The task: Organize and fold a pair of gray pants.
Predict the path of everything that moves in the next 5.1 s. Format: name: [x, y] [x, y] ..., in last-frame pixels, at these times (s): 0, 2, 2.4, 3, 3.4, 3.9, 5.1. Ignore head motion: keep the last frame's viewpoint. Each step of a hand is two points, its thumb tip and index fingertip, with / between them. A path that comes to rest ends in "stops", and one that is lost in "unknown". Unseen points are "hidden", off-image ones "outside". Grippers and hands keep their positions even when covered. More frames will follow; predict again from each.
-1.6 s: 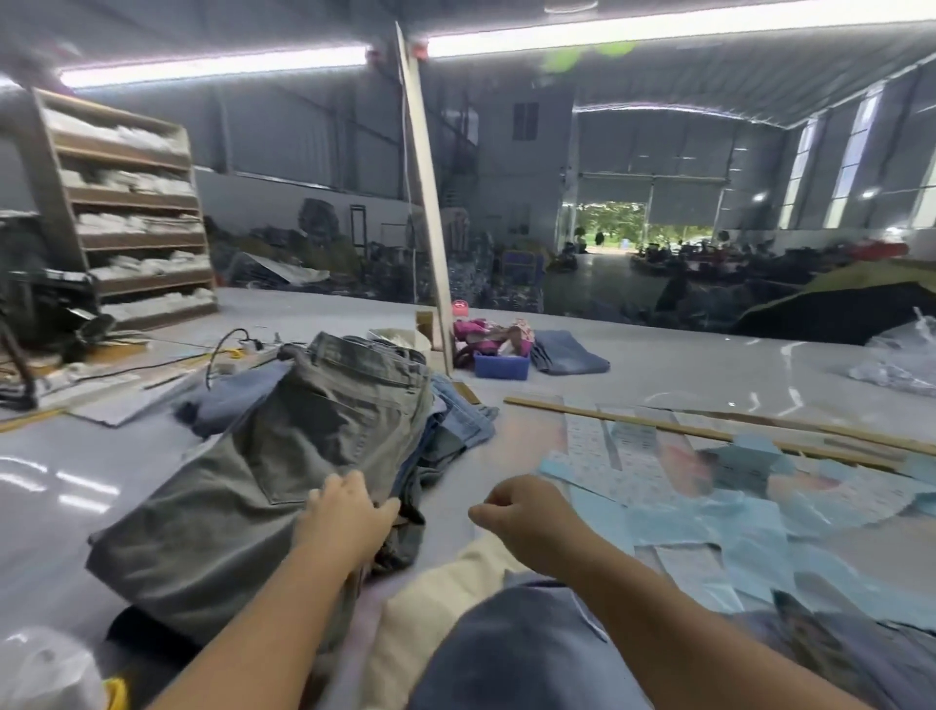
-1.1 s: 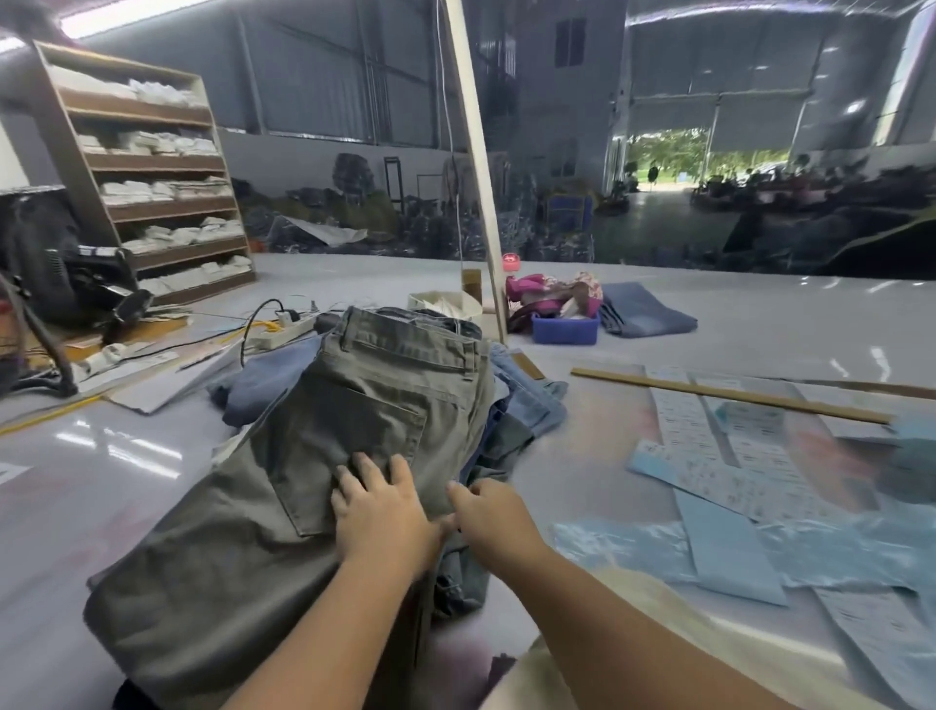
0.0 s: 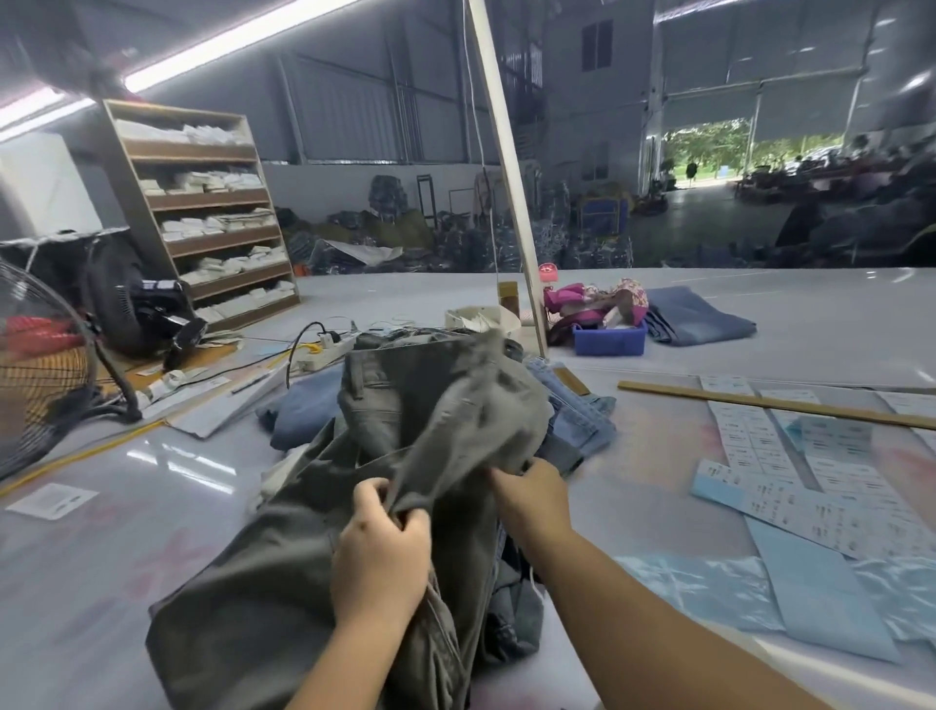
gray pants: [351, 534] hidden hidden hidden outside hidden hidden

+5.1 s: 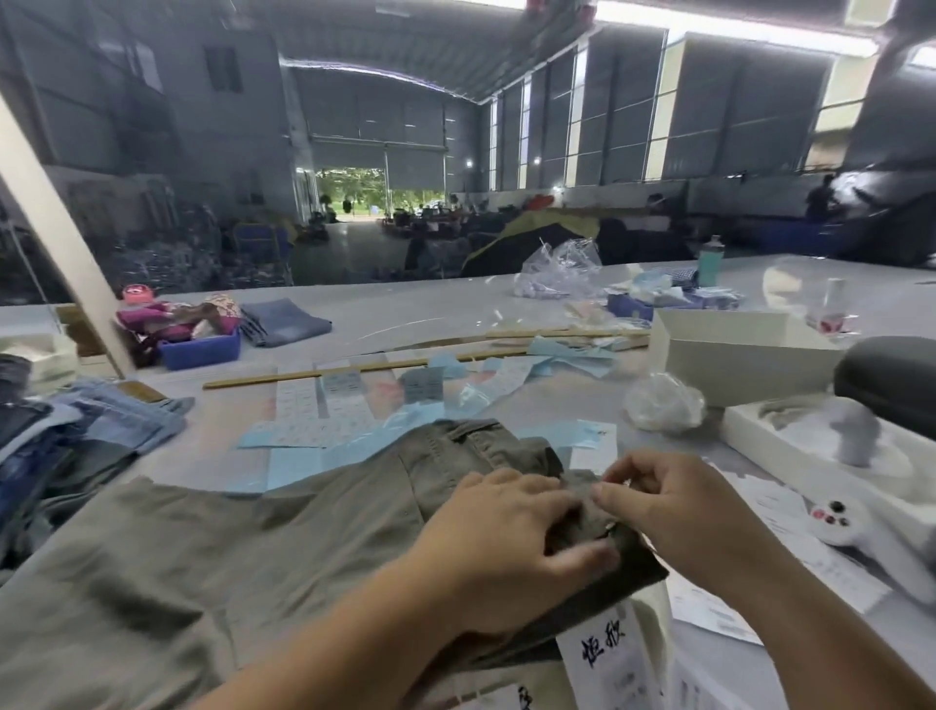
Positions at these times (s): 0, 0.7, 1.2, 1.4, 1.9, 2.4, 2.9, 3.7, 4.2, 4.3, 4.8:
gray pants: [314, 564] [313, 563] [299, 566] [284, 570] [257, 601] [260, 602] [249, 606] [267, 603] [306, 575] [308, 561] [341, 577]
left hand: [611, 540]/[585, 489] [493, 419]/[477, 440] [422, 466]/[413, 452] [398, 488]/[398, 446] [418, 535]/[425, 512] [461, 481]/[448, 484] [394, 516]/[417, 505] [386, 510]/[410, 506] [479, 436]/[464, 370] [495, 438]/[473, 379] [318, 442]/[325, 445]
right hand: [583, 488]/[601, 502] [517, 489]/[526, 488] [511, 467]/[521, 467] [476, 525]/[534, 461] [432, 476]/[459, 505] [462, 460]/[451, 497] [459, 456]/[439, 473] [461, 469]/[444, 464] [486, 435]/[485, 466] [469, 386]/[477, 409] [355, 350]/[362, 354]

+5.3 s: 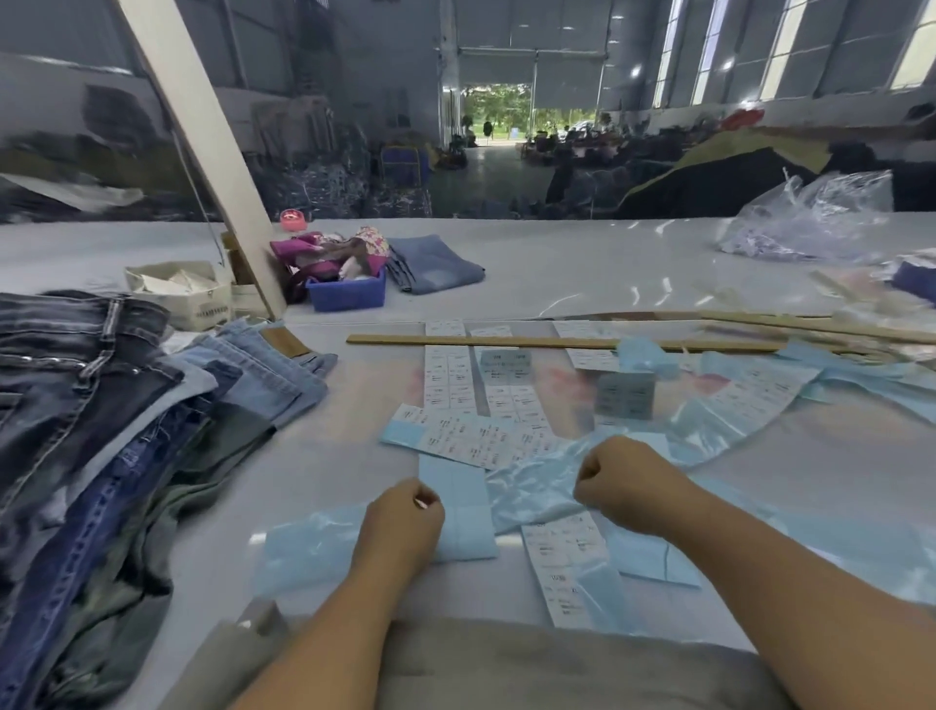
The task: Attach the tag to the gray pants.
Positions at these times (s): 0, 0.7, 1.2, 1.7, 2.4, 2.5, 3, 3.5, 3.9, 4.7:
long blue label backing strip: [541, 483] [541, 483] [541, 483] [541, 483] [554, 470] [551, 475] [552, 479] [548, 457] [546, 471] [539, 459]
left hand: [431, 512]/[441, 515] [449, 522]/[455, 500] [491, 519]/[483, 493] [504, 531]/[491, 502] [471, 515]/[467, 489] [461, 514]/[461, 514] [508, 524]/[490, 504] [479, 499]/[483, 499] [556, 522]/[532, 445] [559, 514]/[526, 418]
right hand: [589, 493]/[582, 507] [583, 560]/[606, 550] [608, 540]/[626, 545] [603, 525]/[607, 528] [581, 540]/[582, 522] [588, 536]/[594, 522] [583, 544]/[579, 524] [591, 486]/[635, 429] [553, 497]/[553, 502] [574, 482]/[577, 499]

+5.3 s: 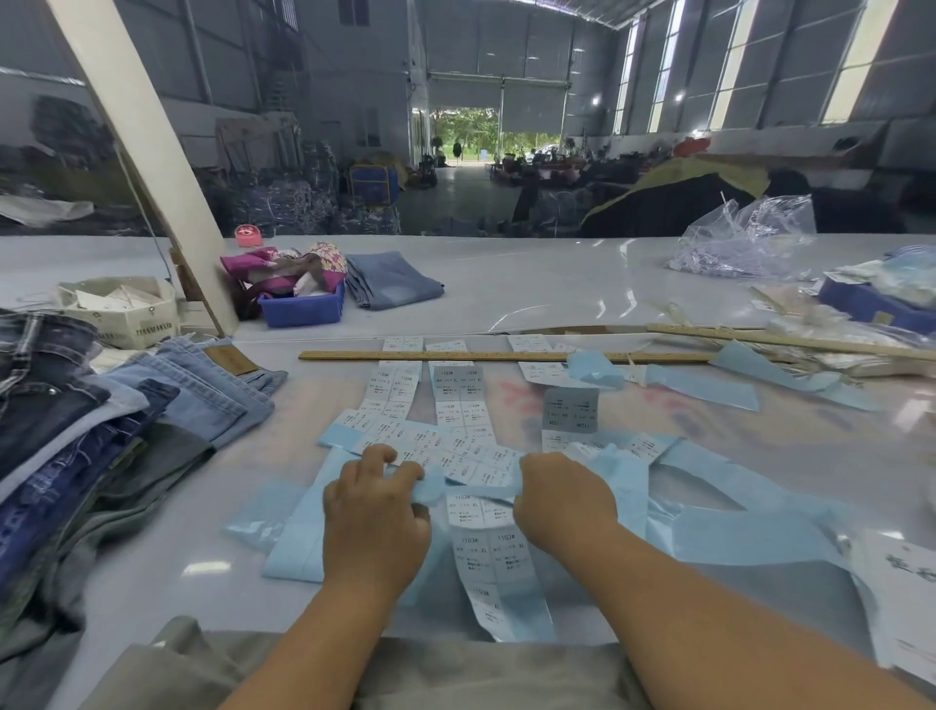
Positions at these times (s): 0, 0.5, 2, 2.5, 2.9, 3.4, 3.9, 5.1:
long blue label backing strip: [475, 490] [474, 495] [618, 483] [634, 498] [642, 498] [636, 514] stops
small white sticker label: hidden hidden hidden hidden hidden hidden [467, 433] [451, 452]
left hand: [417, 495]/[420, 462] [409, 541]/[432, 522] [415, 538]/[423, 519] [389, 549]/[423, 500] [383, 571]/[392, 509] [488, 506]/[486, 502] [445, 472]/[456, 471] [441, 480]/[454, 475]
right hand: [532, 488]/[526, 484] [496, 504]/[484, 474] [543, 524]/[534, 520] [491, 526]/[488, 476] [545, 497]/[532, 495] [499, 484]/[490, 478] [464, 498]/[448, 483] [447, 493]/[457, 476]

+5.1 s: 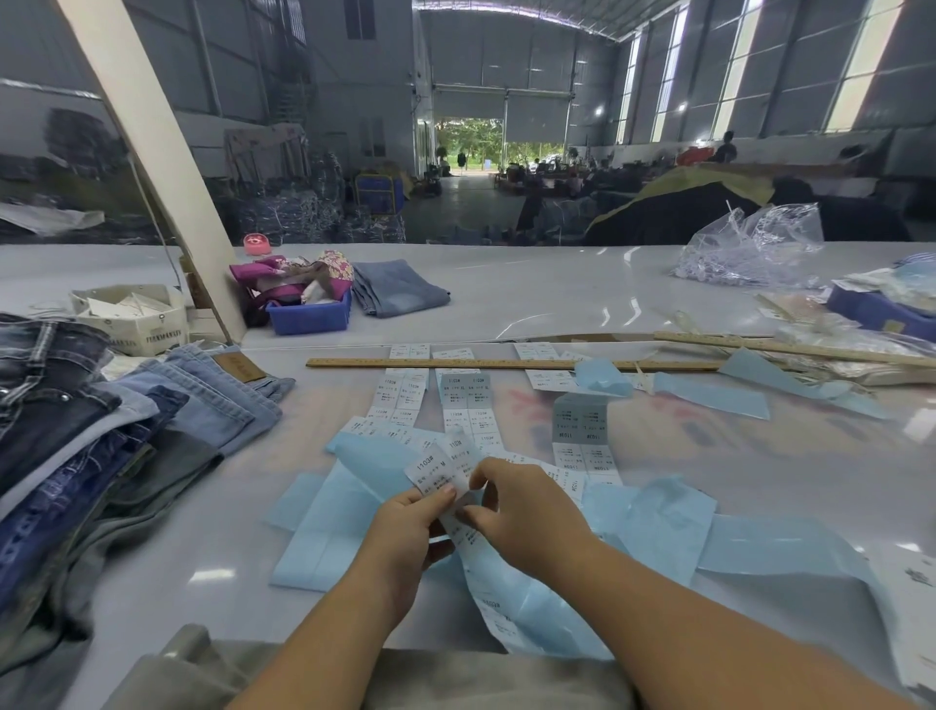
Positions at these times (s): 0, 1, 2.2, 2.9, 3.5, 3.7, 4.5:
blue strip of white stickers: [490, 571] [487, 569] [451, 538] [384, 511] stops
small white sticker label: [461, 461] [461, 469] [475, 481] outside outside outside outside
left hand: [450, 489]/[463, 484] [459, 495]/[466, 498] [402, 508]/[407, 516] [669, 497]/[646, 543] outside [932, 579]/outside outside
right hand: [457, 502]/[467, 484] [470, 498]/[474, 503] [486, 453]/[497, 475] outside outside outside outside

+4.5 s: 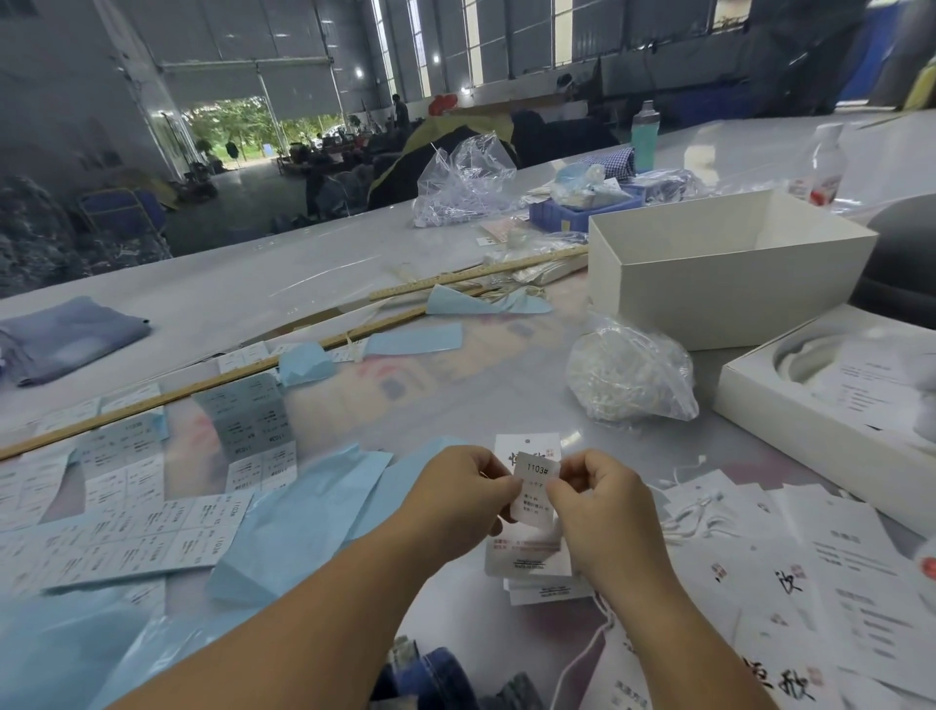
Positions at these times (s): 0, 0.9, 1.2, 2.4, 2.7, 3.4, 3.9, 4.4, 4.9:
small white sticker label: [534, 489] [530, 494] [531, 494] [536, 495] [537, 496] [533, 523] outside hidden hidden
white paper hang tag: [528, 509] [528, 509] [528, 509] [547, 478] [538, 476] [530, 499] outside hidden hidden
left hand: [510, 482]/[513, 494] [514, 490]/[504, 496] [521, 500]/[493, 506] [530, 473]/[524, 473] [528, 475]/[518, 467] [522, 441]/[536, 448] unknown
right hand: [552, 476]/[549, 487] [555, 477]/[550, 477] [541, 479]/[556, 483] [539, 471]/[561, 492] [551, 450]/[555, 484] [529, 438]/[504, 432] outside unknown

